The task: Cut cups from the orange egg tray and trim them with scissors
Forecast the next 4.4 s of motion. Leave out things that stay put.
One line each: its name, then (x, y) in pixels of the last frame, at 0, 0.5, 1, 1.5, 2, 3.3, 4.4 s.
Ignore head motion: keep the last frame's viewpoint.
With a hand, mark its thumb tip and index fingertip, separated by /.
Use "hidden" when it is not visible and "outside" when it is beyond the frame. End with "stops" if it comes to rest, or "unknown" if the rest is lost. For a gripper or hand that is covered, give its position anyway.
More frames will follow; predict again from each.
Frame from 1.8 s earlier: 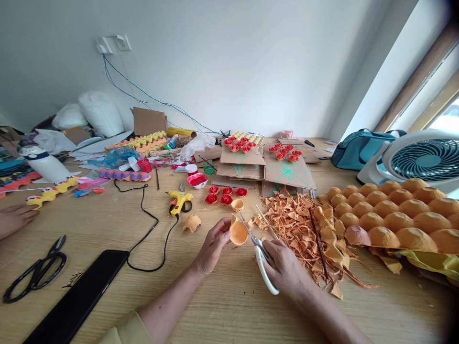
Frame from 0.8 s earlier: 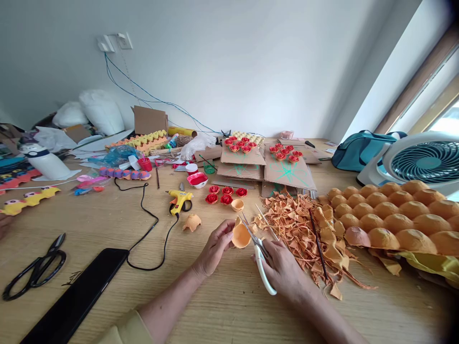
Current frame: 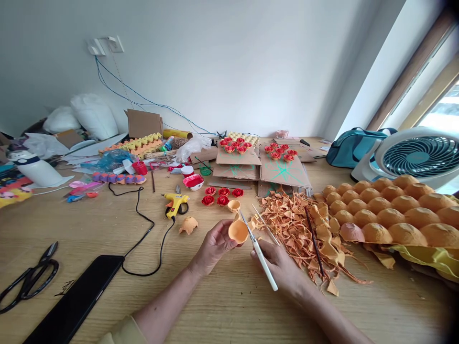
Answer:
left hand: (237, 242)/(235, 225) (237, 244)/(236, 225) (232, 238)/(234, 224) (225, 231)/(230, 221) (228, 235)/(236, 229) (227, 232)/(233, 228) (227, 230)/(232, 230)

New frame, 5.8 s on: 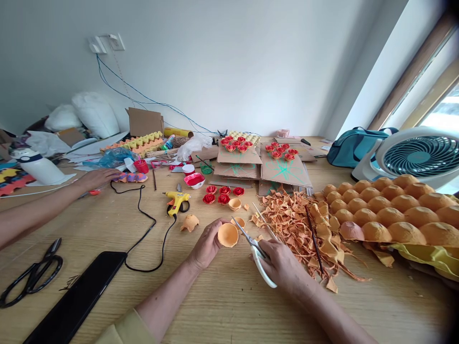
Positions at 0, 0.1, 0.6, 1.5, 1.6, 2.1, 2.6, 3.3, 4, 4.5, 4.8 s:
white-handled scissors: (254, 246) (256, 241) (257, 251) (271, 242) (270, 242) (274, 244) (261, 262) (263, 250) (257, 224) stops
orange egg-tray cup: (228, 235) (226, 229) (222, 215) (238, 222) (236, 222) (237, 226) (222, 223) (229, 229) (221, 217) stops
orange egg-tray cup: (240, 223) (240, 223) (240, 223) (239, 225) (238, 225) (238, 229) (223, 226) (230, 233) (221, 221) (218, 220) (217, 221)
left hand: (221, 221)/(230, 225) (219, 218)/(226, 221) (217, 215)/(219, 207) (240, 228)/(236, 230) (240, 228)/(237, 231) (242, 235)/(238, 231) (224, 231)/(225, 222) (232, 237)/(232, 231) (222, 224)/(221, 225) (219, 223)/(218, 219) (199, 217)/(203, 211)
right hand: (253, 252)/(264, 263) (254, 249)/(265, 260) (261, 258)/(269, 262) (276, 249)/(284, 253) (274, 249)/(283, 253) (278, 250)/(287, 256) (269, 267)/(275, 269) (264, 260)/(268, 265) (257, 233)/(259, 234) stops

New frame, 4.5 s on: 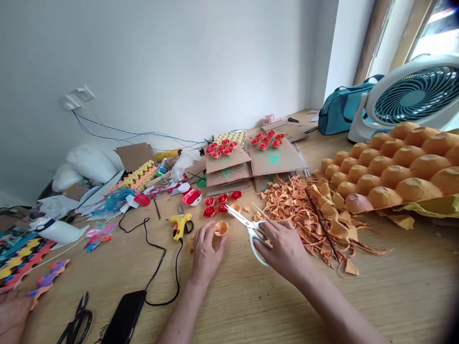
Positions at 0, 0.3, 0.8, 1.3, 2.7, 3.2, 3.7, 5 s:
white-handled scissors: (252, 226) (254, 227) (252, 228) (247, 235) (246, 239) (242, 243) stops
orange egg-tray cup: (193, 243) (198, 240) (198, 236) (223, 240) (215, 235) (217, 238) (215, 236) (218, 238)
left hand: (223, 236)/(220, 232) (202, 236)/(205, 228) (201, 237)/(201, 228) (211, 232)/(224, 230) (207, 239)/(215, 227) (219, 244)/(210, 228) (217, 243)/(208, 227) (220, 244)/(212, 230)
right hand: (256, 237)/(261, 239) (257, 237)/(262, 237) (256, 237)/(260, 237) (251, 246)/(254, 244) (248, 250)/(251, 249) (247, 255)/(245, 247) (248, 254)/(247, 245) (246, 251)/(249, 247)

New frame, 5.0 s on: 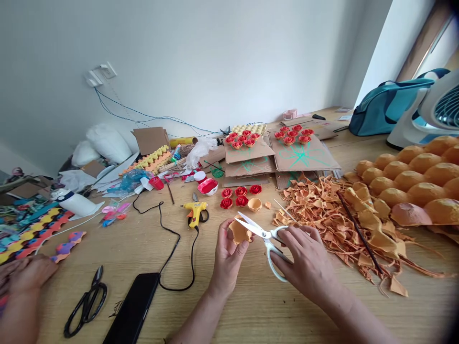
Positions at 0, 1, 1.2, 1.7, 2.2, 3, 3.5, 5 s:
white-handled scissors: (268, 237) (266, 242) (267, 240) (282, 230) (282, 226) (268, 240) (268, 242) (266, 243)
left hand: (245, 238)/(235, 221) (247, 238)/(235, 222) (247, 238)/(235, 223) (244, 237)/(240, 221) (245, 238)/(242, 222) (241, 241)/(245, 226) (241, 239)/(239, 222) (247, 242)/(237, 224)
right hand: (272, 249)/(276, 245) (269, 256)/(276, 257) (271, 251)/(277, 250) (278, 236)/(280, 251) (290, 225)/(274, 245) (273, 239)/(262, 261) (268, 247)/(265, 263) (269, 256)/(280, 264)

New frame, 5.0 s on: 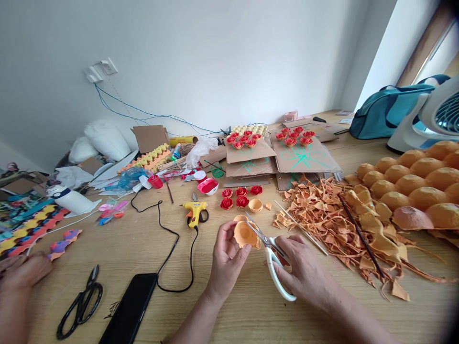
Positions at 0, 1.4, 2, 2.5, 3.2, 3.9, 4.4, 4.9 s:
orange egg-tray cup: (246, 235) (240, 232) (237, 230) (246, 236) (238, 234) (244, 239) (243, 229) (249, 237)
left hand: (249, 243)/(239, 224) (234, 235)/(234, 224) (229, 232)/(231, 226) (240, 238)/(238, 228) (228, 230)/(231, 226) (235, 234)/(238, 230) (239, 240)/(237, 222) (252, 248)/(245, 227)

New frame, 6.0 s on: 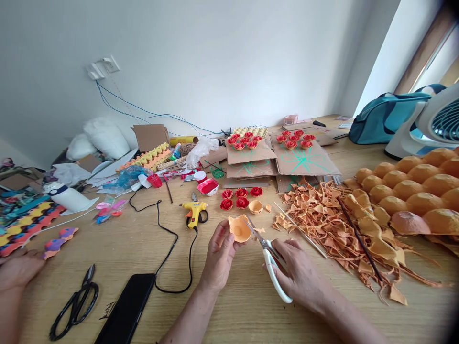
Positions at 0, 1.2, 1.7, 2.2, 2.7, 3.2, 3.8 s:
orange egg-tray cup: (240, 228) (245, 236) (248, 235) (249, 236) (245, 230) (236, 227) (242, 232)
left hand: (232, 233)/(234, 223) (236, 233)/(240, 227) (244, 240)/(243, 228) (242, 239)/(244, 227) (240, 237)/(241, 225) (226, 230)/(233, 220) (233, 229)/(242, 226)

